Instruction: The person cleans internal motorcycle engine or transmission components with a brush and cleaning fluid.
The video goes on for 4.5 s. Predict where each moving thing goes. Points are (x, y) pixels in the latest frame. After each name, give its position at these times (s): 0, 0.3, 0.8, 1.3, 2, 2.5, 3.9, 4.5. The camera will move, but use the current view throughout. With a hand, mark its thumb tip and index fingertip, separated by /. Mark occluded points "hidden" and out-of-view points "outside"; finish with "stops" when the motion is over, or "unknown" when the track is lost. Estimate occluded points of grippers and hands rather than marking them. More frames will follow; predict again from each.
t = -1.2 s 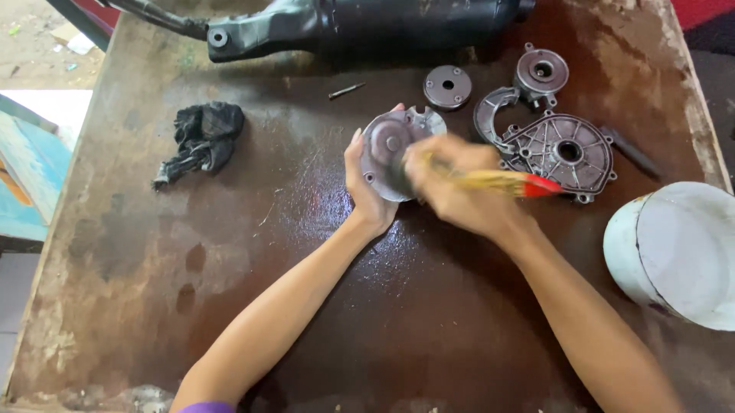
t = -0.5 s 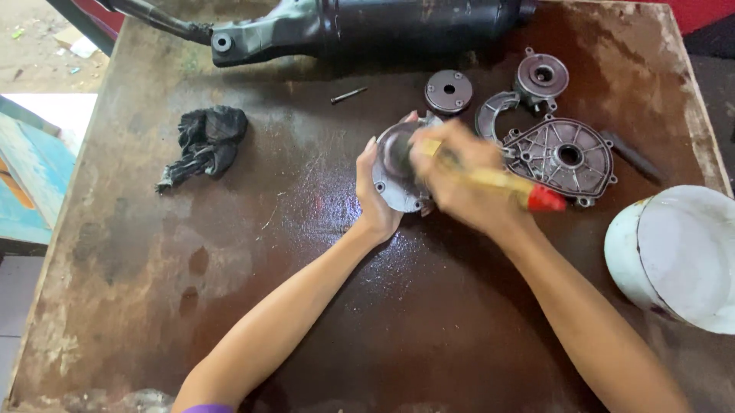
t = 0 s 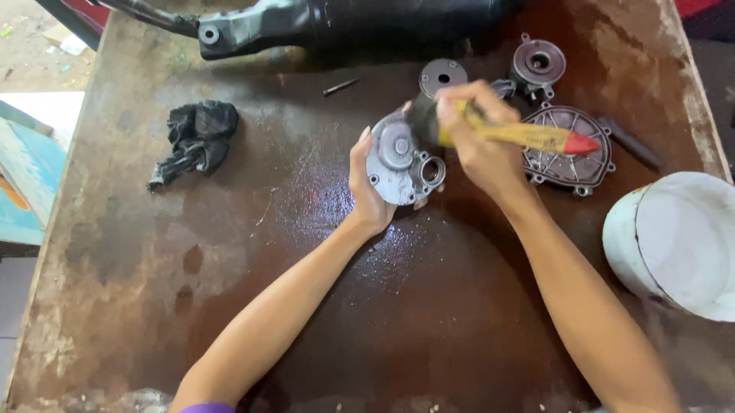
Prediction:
yellow paintbrush with red tip: (503, 132) (509, 165) (525, 152) (483, 186) (474, 196) (473, 202) (481, 189) (476, 195)
left hand: (362, 135)/(403, 112) (364, 132)/(420, 111) (374, 141)/(413, 118) (367, 131)/(404, 107) (378, 137)/(415, 112) (381, 139)/(421, 120) (353, 135)/(388, 107) (356, 135)/(394, 107)
right hand: (433, 123)/(431, 116) (455, 133)/(453, 130) (459, 129)/(453, 128) (423, 157)/(422, 153) (419, 162)/(417, 151) (423, 164)/(420, 150) (420, 163)/(417, 158) (422, 164)/(421, 159)

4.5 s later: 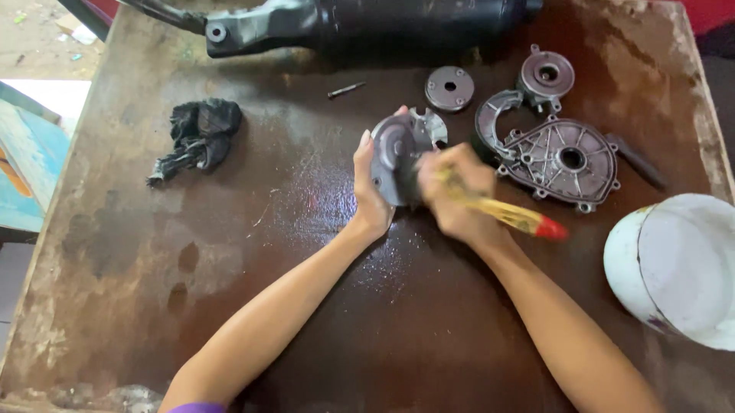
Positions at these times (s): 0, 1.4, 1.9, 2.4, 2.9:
yellow paintbrush with red tip: (482, 204) (475, 216) (468, 218) (479, 197) (483, 189)
left hand: (363, 137)/(403, 111) (361, 139)/(399, 114) (370, 139)/(409, 116) (380, 140)/(417, 118) (383, 140)/(419, 115)
right hand: (428, 170)/(428, 164) (418, 182)/(427, 183) (417, 176)/(426, 173) (434, 156)/(438, 152) (433, 155)/(439, 154)

